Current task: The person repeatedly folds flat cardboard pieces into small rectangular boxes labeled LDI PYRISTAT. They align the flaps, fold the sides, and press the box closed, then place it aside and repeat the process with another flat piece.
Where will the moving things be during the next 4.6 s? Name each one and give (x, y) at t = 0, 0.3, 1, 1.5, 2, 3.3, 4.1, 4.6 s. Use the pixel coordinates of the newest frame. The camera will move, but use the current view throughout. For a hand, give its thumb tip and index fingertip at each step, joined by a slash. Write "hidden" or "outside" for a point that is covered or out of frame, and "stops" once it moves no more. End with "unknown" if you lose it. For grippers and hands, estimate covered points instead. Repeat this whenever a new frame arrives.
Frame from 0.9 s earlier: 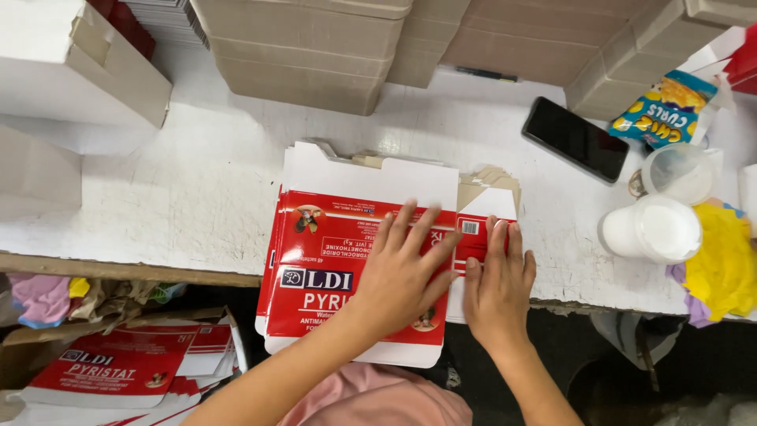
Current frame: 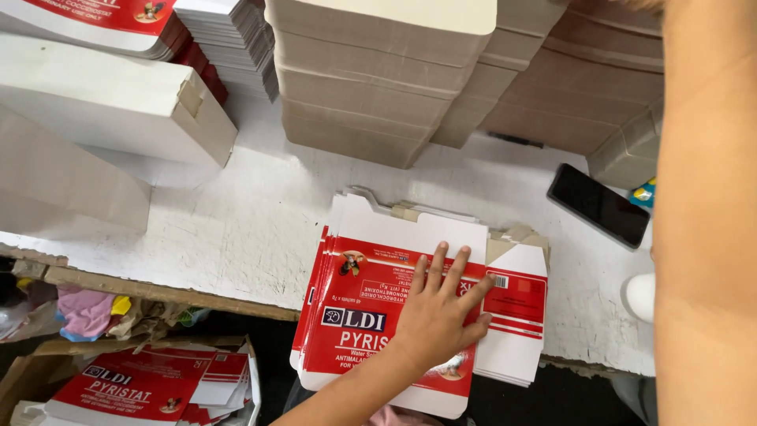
red and white LDI PYRISTAT carton blank: hidden hidden (393, 277) (396, 285) (434, 313) stops
left hand: (486, 317)/(489, 277) (486, 315)/(491, 277) (484, 315)/(480, 289) (440, 314)/(439, 299) (389, 331)/(389, 274) outside/(437, 338) outside/(434, 338) (430, 424)/(435, 339)

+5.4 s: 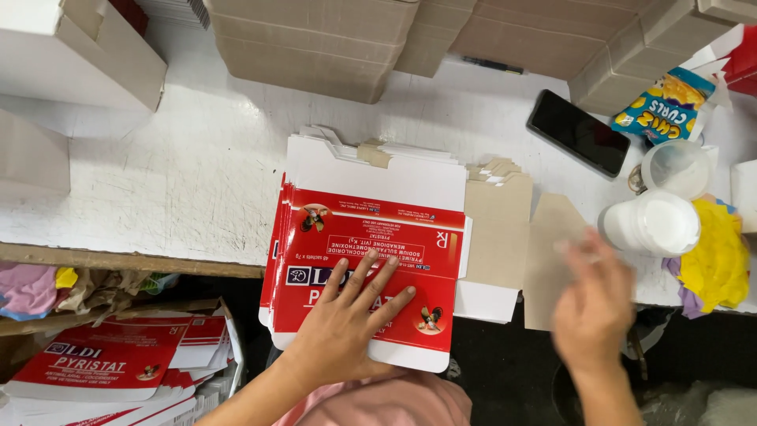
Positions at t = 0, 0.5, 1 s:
right hand: (576, 284)/(560, 246) (483, 260)/(505, 213) (466, 262)/(504, 215)

